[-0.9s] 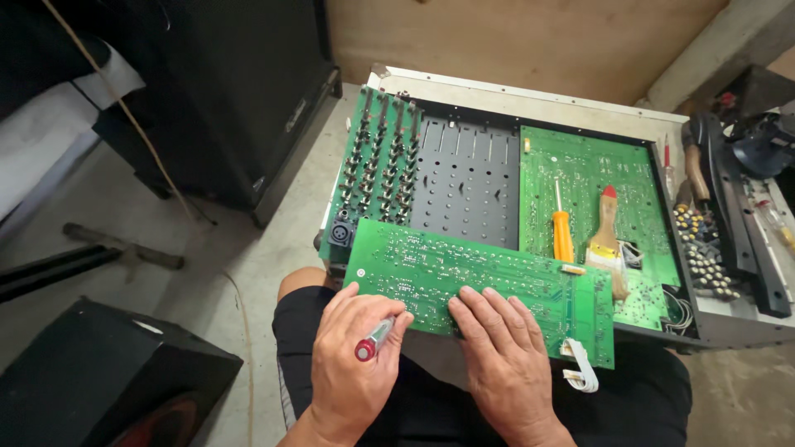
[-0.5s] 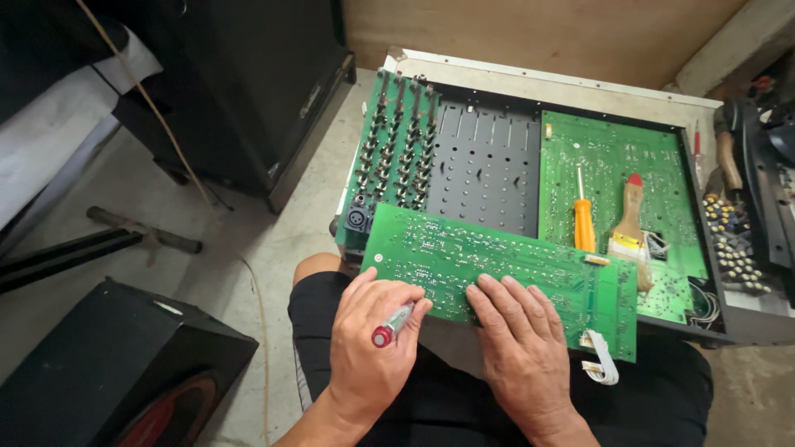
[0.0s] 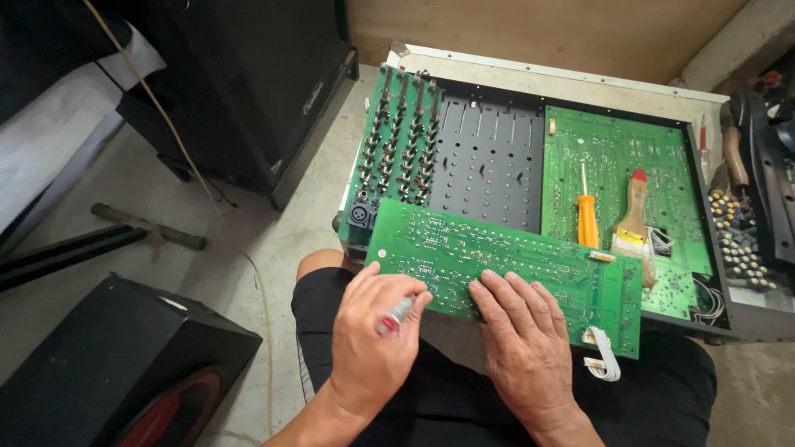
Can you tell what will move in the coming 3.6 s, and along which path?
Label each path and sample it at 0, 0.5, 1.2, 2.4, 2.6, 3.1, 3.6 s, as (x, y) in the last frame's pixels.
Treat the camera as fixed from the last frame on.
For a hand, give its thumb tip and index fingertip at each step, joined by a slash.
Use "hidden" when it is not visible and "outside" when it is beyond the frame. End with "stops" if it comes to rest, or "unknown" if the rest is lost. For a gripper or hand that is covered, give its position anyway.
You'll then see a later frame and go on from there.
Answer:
small clear screwdriver with red cap: (396, 315) (391, 315) (347, 298) (354, 299) (342, 287) (351, 294) (347, 306)
left hand: (428, 296)/(421, 290) (424, 293)/(416, 288) (401, 288)/(393, 280) (400, 293)/(394, 286) (397, 287)/(392, 283) (401, 291)/(391, 283) (408, 294)/(398, 286)

